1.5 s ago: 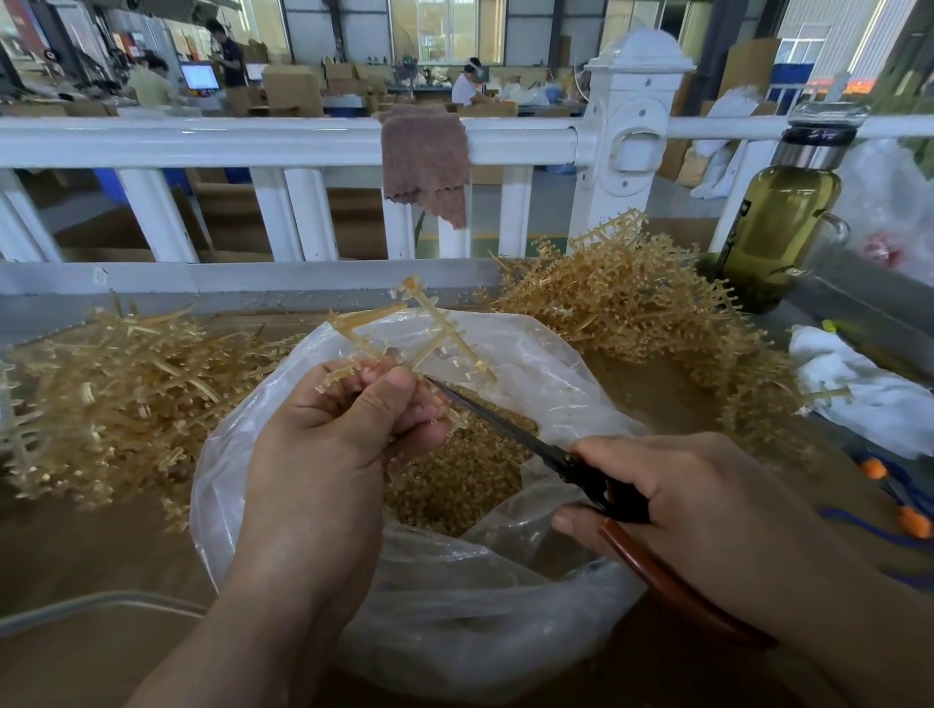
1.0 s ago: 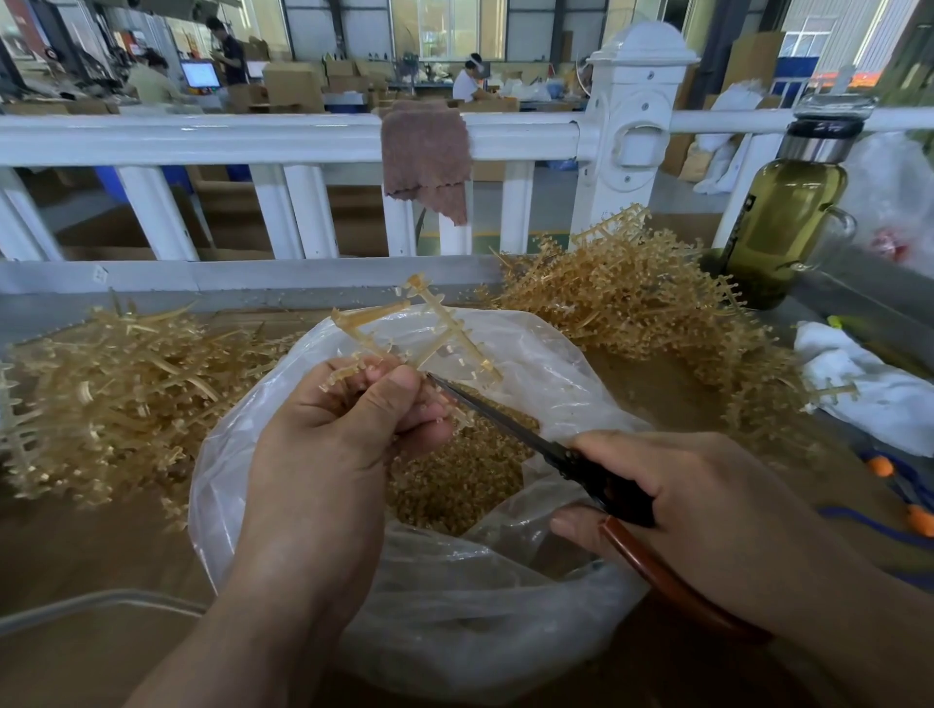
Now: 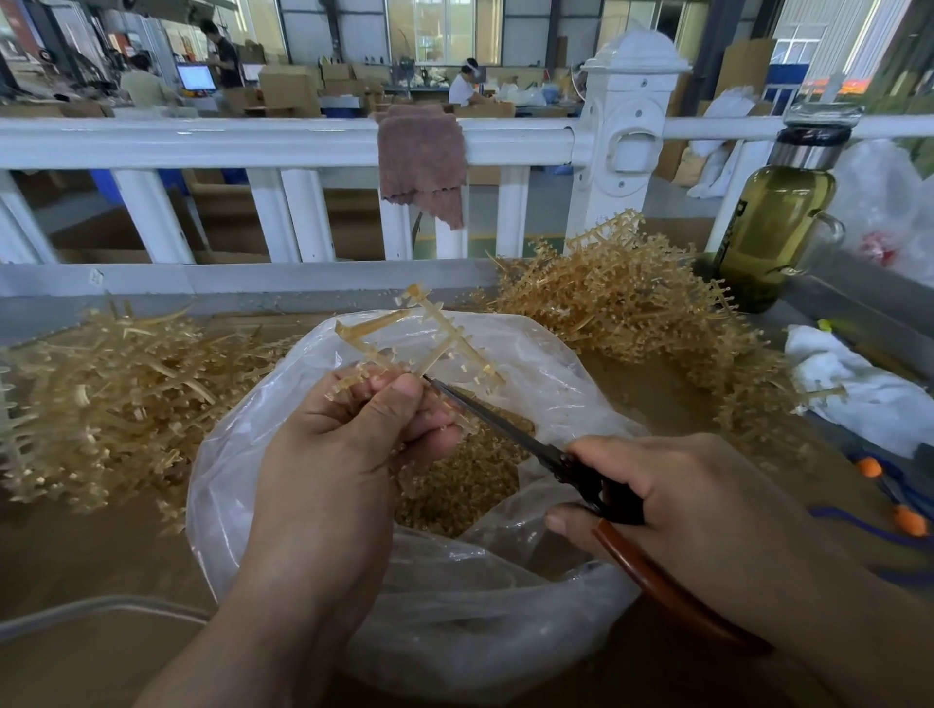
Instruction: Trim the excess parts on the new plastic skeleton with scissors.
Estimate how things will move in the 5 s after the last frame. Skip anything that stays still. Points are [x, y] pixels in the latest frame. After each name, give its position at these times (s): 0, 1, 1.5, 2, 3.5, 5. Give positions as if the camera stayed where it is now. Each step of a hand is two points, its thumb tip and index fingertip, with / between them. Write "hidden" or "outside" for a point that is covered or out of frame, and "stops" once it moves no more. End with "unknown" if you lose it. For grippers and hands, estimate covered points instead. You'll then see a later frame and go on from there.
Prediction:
amber plastic skeleton: [419, 353] [400, 362] [414, 360] [423, 367] [420, 379] [429, 384]
left hand: [412, 379]/[417, 392] [383, 364]/[404, 383] [402, 371]/[416, 390] [418, 377]/[429, 383] [415, 385]/[434, 407] [415, 388]/[438, 398]
right hand: [548, 526]/[596, 522] [542, 520]/[567, 493] [547, 519]/[568, 489] [551, 520]/[572, 492] [542, 521]/[583, 530] [537, 524]/[566, 506]

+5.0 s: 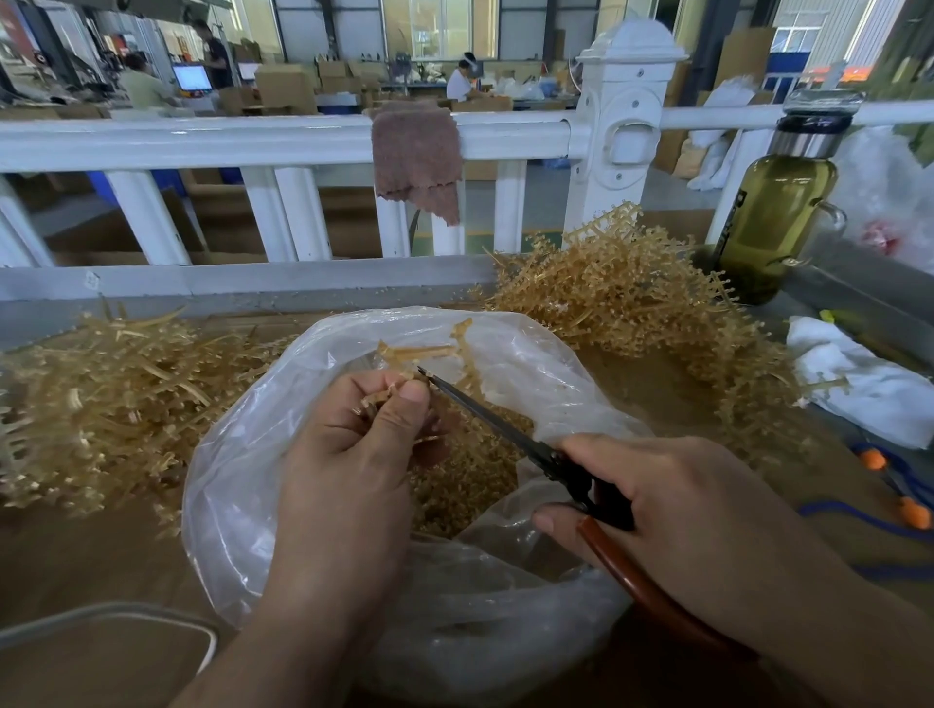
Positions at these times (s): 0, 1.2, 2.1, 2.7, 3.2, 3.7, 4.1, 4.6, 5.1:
scissors with red-brown handles: [571, 474] [570, 476] [572, 486] [568, 481] [565, 481] [571, 486] [569, 489] [617, 420] [693, 377]
amber plastic skeleton: [426, 382] [426, 382] [430, 395] [432, 400] [434, 405] [441, 408] [442, 412] [460, 402] [570, 427]
left hand: [412, 387]/[436, 397] [406, 384]/[431, 401] [423, 397]/[434, 402] [402, 381]/[418, 406] [407, 383]/[432, 400] [416, 389]/[442, 401] [418, 391]/[444, 398] [415, 384]/[438, 391] [542, 469]/[540, 442]
right hand: [537, 524]/[567, 505] [545, 522]/[545, 487] [538, 530]/[587, 529] [541, 531]/[562, 503] [533, 527]/[553, 499] [541, 527]/[578, 516] [533, 524]/[582, 524] [577, 441]/[565, 388] [625, 412]/[632, 359]

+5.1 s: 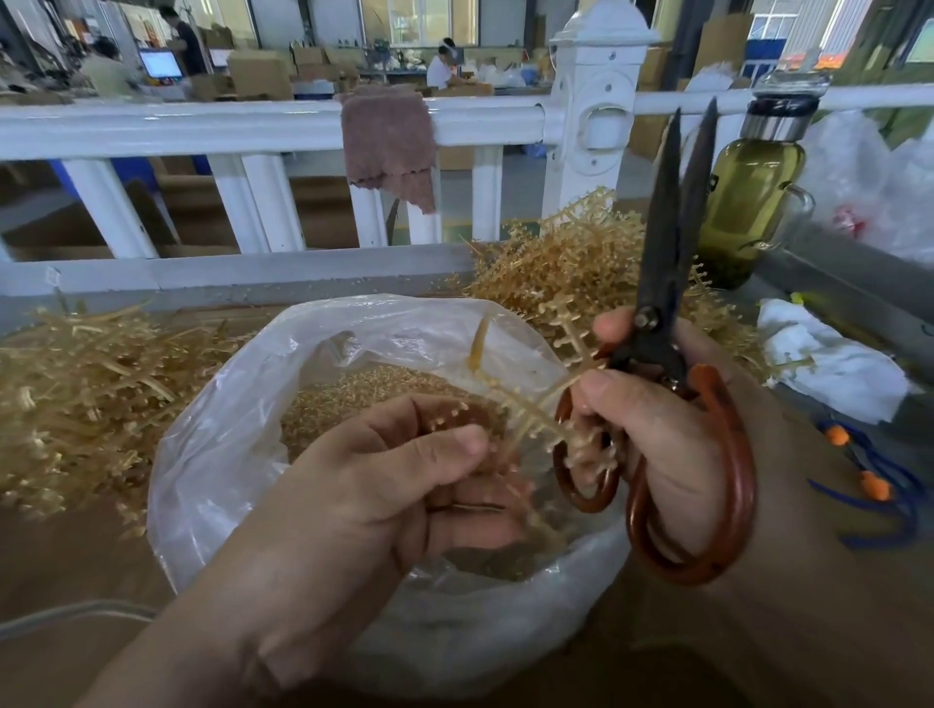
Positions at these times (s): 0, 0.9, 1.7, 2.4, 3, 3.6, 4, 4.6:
scissors with red-brown handles: [652, 355] [545, 440] [551, 443] [537, 465] stops
amber plastic skeleton: [533, 409] [416, 371] [362, 333] [356, 334] [364, 337] stops
left hand: [503, 451]/[506, 426] [378, 377]/[357, 358] [306, 334]/[297, 319] [302, 345]/[283, 334] [309, 344]/[290, 339] stops
right hand: [586, 392]/[593, 339] [516, 495]/[495, 422] [519, 491]/[509, 439] [513, 524]/[518, 473] [513, 523]/[516, 465] [515, 514]/[529, 476] [519, 514]/[555, 490] [520, 509]/[554, 492]

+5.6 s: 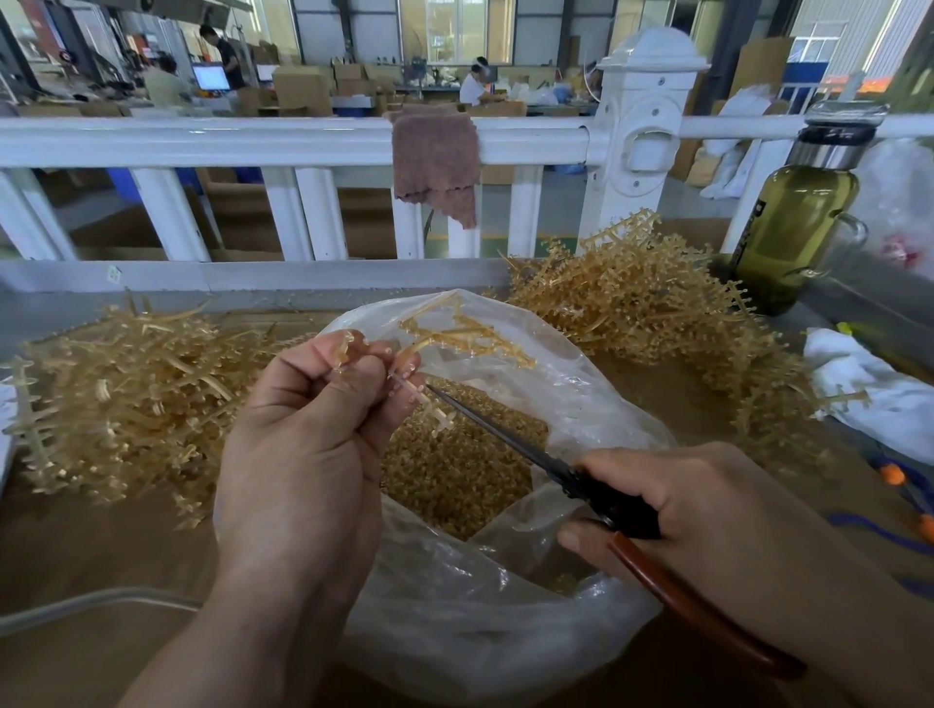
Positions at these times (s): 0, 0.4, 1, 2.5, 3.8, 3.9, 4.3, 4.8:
amber plastic skeleton: [426, 352] [433, 354] [437, 354] [446, 362] [458, 370] [459, 370] [465, 375] [469, 376]
left hand: [378, 361]/[359, 361] [385, 362]/[368, 365] [389, 365]/[373, 363] [404, 371]/[393, 369] [415, 376]/[412, 381] [418, 378]/[414, 382] [428, 385]/[423, 384] [434, 388]/[430, 390]
right hand: [568, 538]/[591, 523] [568, 544]/[594, 515] [564, 535]/[596, 521] [560, 538]/[586, 513] [556, 533]/[569, 492] [554, 528]/[565, 487] [558, 532]/[572, 496] [561, 528]/[565, 488]

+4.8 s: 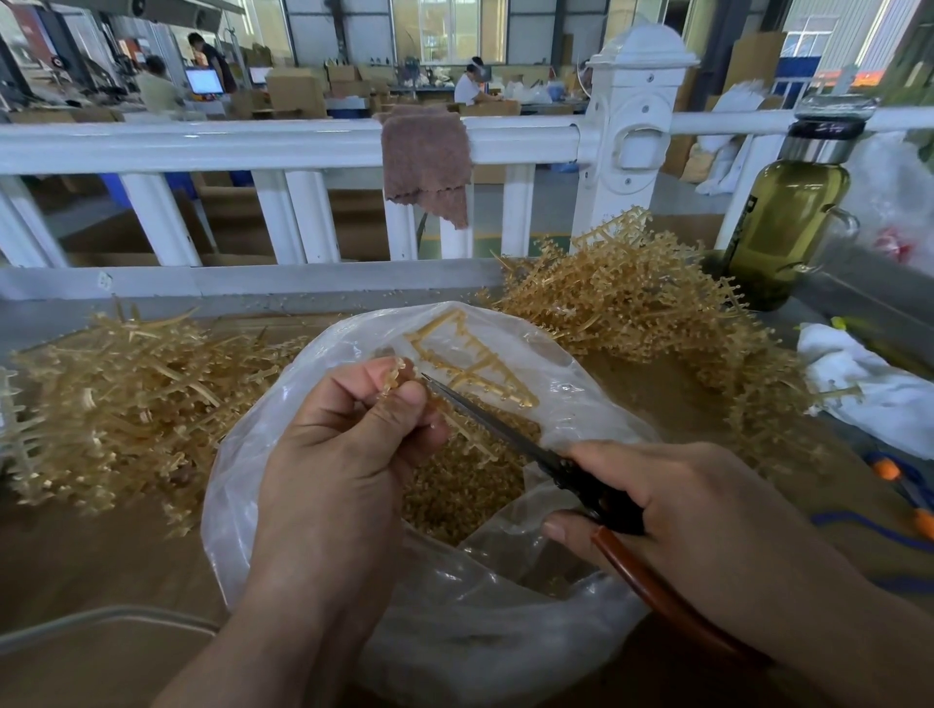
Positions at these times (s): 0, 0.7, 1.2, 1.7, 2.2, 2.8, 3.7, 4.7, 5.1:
amber plastic skeleton: [455, 378] [455, 376] [454, 376] [452, 378] [460, 379] [463, 382] [461, 401] [463, 413] [472, 422]
left hand: [420, 390]/[416, 392] [416, 387]/[416, 384] [416, 386]/[414, 388] [413, 387]/[417, 392] [426, 387]/[430, 390] [425, 391]/[433, 394] [405, 376]/[421, 396] [404, 387]/[428, 389] [409, 387]/[441, 396]
right hand: [550, 530]/[556, 488] [540, 523]/[564, 490] [549, 523]/[596, 513] [544, 526]/[565, 502] [550, 521]/[581, 506] [547, 520]/[597, 511] [553, 521]/[587, 513] [549, 535]/[539, 459] [544, 522]/[531, 476]

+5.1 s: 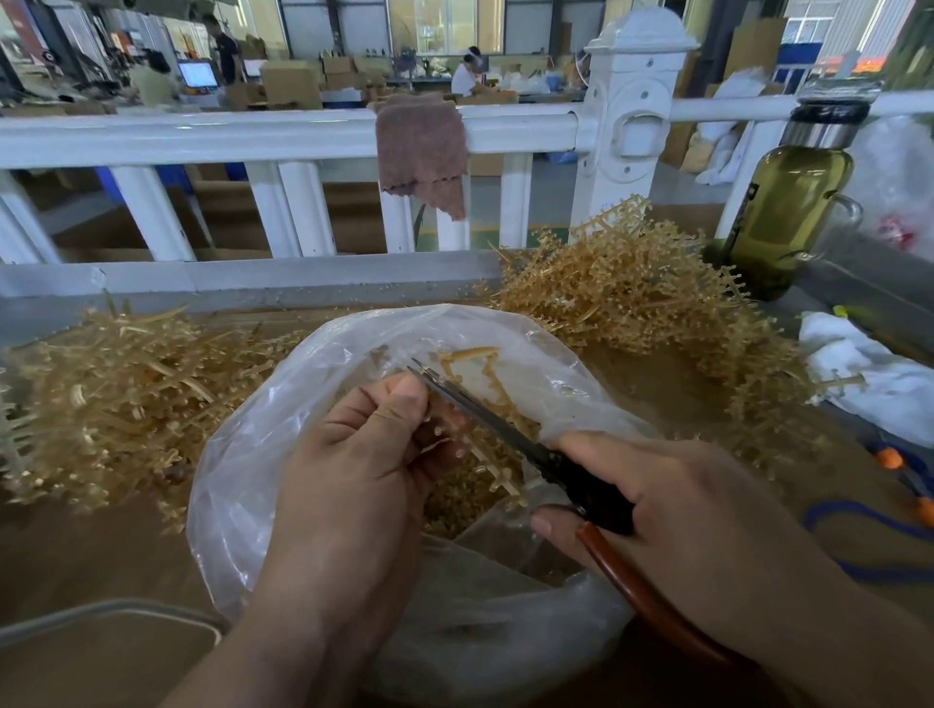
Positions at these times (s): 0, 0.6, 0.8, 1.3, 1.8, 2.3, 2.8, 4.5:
scissors with red-brown handles: [568, 476] [571, 477] [571, 475] [567, 481] [563, 477] [566, 475] [586, 451] hidden
left hand: [407, 383]/[439, 391] [412, 388]/[441, 388] [408, 388]/[441, 393] [407, 391]/[438, 397] [404, 388]/[441, 391] [416, 392]/[450, 399] [422, 387]/[450, 363] unknown
right hand: [544, 519]/[531, 471] [544, 514]/[537, 474] [541, 522]/[534, 473] [542, 520]/[543, 487] [535, 522]/[541, 488] [538, 511]/[545, 484] [541, 483]/[554, 448] unknown

